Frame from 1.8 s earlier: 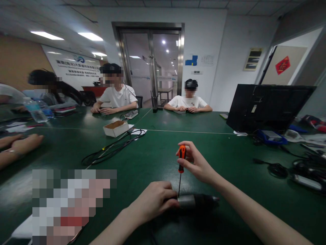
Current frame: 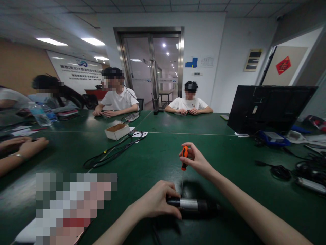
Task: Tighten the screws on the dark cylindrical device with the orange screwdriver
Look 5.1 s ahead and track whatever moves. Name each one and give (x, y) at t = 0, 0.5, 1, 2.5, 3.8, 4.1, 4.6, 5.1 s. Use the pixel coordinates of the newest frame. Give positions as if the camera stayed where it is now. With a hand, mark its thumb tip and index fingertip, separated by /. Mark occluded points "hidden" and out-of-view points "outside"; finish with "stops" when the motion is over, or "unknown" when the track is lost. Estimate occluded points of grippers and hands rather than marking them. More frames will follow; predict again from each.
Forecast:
left hand: (187, 223)/(175, 210) (183, 220)/(178, 211) (185, 218)/(180, 204) (185, 214)/(181, 202) (186, 216)/(181, 202) stops

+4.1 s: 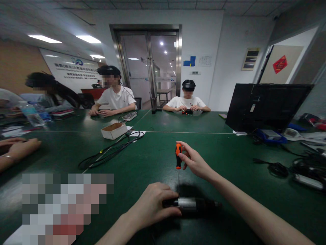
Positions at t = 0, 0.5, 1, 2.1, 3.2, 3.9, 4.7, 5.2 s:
right hand: (177, 155)/(175, 144) (177, 156)/(174, 144) (178, 155)/(182, 146) (178, 156)/(177, 145) (177, 156)/(183, 146) (176, 157)/(180, 146) (178, 155)/(182, 146) (179, 154)/(176, 144)

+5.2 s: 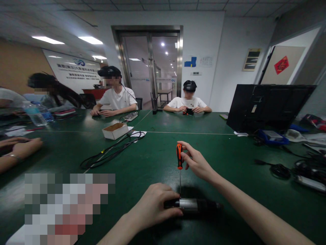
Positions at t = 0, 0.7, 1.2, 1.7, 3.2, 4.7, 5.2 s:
right hand: (180, 155)/(177, 145) (180, 155)/(177, 145) (179, 154)/(182, 146) (179, 156)/(185, 146) (179, 155)/(185, 146) (178, 157)/(182, 145) (178, 156)/(178, 145)

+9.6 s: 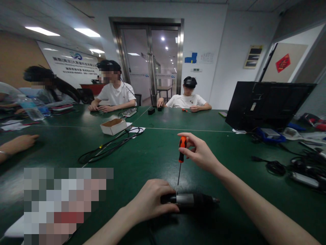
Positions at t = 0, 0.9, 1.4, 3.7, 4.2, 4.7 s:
orange and black screwdriver: (181, 159) (188, 182) (192, 174) (236, 180) (198, 176) (298, 179)
dark cylindrical device with silver band: (188, 199) (188, 201) (189, 201) outside hidden hidden
small dark screw: (176, 191) (176, 191) (176, 191) (176, 191) (182, 182) hidden
left hand: (182, 213)/(176, 200) (181, 216)/(173, 202) (181, 219)/(177, 199) outside unknown
right hand: (179, 149)/(177, 137) (179, 193)/(176, 196) (182, 183)/(181, 184) (214, 185)/(210, 185) (186, 182)/(184, 182) (276, 176)/(270, 177)

